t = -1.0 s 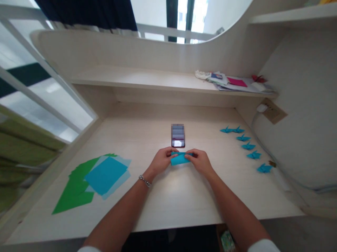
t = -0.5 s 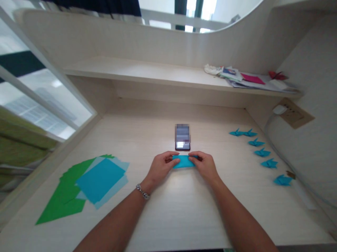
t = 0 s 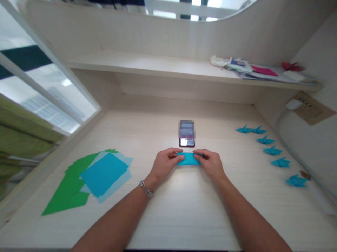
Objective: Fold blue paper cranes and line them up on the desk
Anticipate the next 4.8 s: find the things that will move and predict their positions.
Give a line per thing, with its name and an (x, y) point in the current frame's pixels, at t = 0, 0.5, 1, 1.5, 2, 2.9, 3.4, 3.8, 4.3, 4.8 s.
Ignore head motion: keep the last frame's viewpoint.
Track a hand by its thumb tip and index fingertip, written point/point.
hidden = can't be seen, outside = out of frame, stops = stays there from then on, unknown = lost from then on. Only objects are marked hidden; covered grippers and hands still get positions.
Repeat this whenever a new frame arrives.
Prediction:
folded blue origami paper: (188, 159) (188, 159) (188, 160) (189, 162) (186, 167) (185, 173) stops
left hand: (184, 157)/(184, 152) (184, 157)/(183, 153) (184, 157)/(184, 152) (186, 159)/(186, 159) (188, 161)/(188, 161) stops

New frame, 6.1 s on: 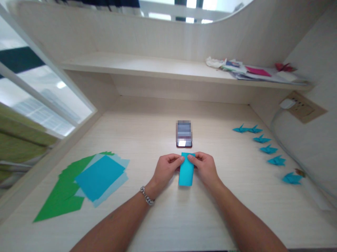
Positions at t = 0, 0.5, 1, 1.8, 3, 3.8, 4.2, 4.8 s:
folded blue origami paper: (186, 169) (184, 168) (188, 160) (189, 156) (184, 156) (183, 172) (180, 165) (186, 163)
left hand: (185, 158)/(185, 162) (184, 157)/(184, 161) (185, 158)/(186, 161) (186, 160)/(186, 165) (185, 159)/(184, 162) (184, 160)/(184, 163) (179, 155)/(179, 157) (182, 158)/(182, 160)
right hand: (188, 157)/(189, 160) (189, 155)/(188, 159) (190, 155)/(190, 160) (187, 157)/(188, 161) (189, 156)/(190, 160) (186, 162)/(186, 165) (190, 163)/(189, 166) (191, 157)/(191, 160)

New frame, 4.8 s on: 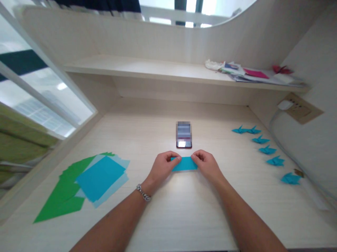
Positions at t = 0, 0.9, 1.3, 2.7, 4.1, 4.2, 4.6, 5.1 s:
folded blue origami paper: (185, 164) (186, 166) (180, 166) (178, 171) (180, 175) (180, 175) (180, 175) (181, 172)
left hand: (182, 159)/(182, 160) (183, 161)/(184, 161) (183, 161)/(183, 160) (181, 165)/(183, 163) (182, 168)/(186, 166) (182, 168)/(186, 167) (182, 170)/(187, 168) (181, 166)/(187, 164)
right hand: (190, 157)/(191, 160) (192, 156)/(191, 155) (189, 163)/(188, 161) (192, 166)/(190, 161) (188, 166)/(187, 166) stops

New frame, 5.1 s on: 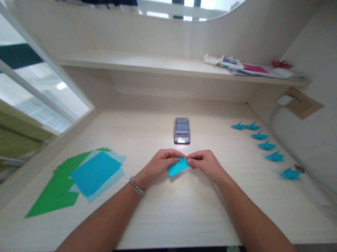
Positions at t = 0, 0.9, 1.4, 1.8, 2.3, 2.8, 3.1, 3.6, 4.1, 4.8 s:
left hand: (179, 161)/(184, 158) (182, 161)/(183, 158) (181, 159)/(182, 156) (183, 159)/(183, 160) (183, 159)/(183, 162) (183, 160)/(183, 162) stops
right hand: (188, 162)/(184, 161) (186, 162)/(184, 161) (186, 159)/(186, 157) (187, 159)/(187, 154) (187, 158)/(189, 154) (186, 159)/(188, 155) (192, 150)/(191, 151) (186, 160)/(185, 162) stops

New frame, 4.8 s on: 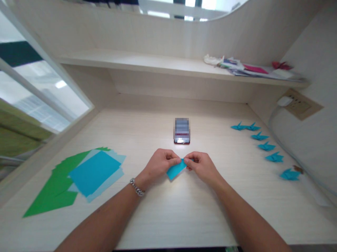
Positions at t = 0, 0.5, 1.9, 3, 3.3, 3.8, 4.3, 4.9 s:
folded blue origami paper: (176, 169) (178, 165) (175, 172) (173, 160) (177, 166) (184, 157) (182, 162) (180, 167)
left hand: (181, 161)/(181, 164) (181, 154)/(182, 158) (178, 163)/(181, 165) (175, 153)/(174, 157) (177, 157)/(178, 161) (181, 160)/(182, 158) (180, 160)/(182, 159) (178, 161)/(181, 160)
right hand: (184, 161)/(184, 164) (186, 157)/(187, 161) (189, 162)/(188, 164) (197, 160)/(195, 161) (189, 156)/(190, 159) (187, 159)/(188, 164) (187, 158)/(188, 159) (190, 156)/(184, 159)

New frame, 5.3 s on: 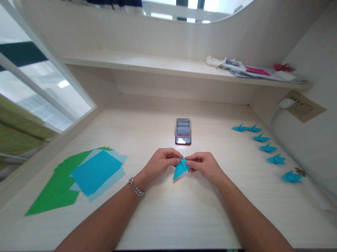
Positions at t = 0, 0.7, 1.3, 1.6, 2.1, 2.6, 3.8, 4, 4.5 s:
left hand: (181, 161)/(183, 159) (184, 161)/(184, 160) (184, 161)/(185, 162) (184, 162)/(184, 162) (183, 161)/(183, 162) (184, 163)/(184, 165) (183, 158)/(185, 154) (177, 151)/(179, 146) (183, 157)/(183, 161)

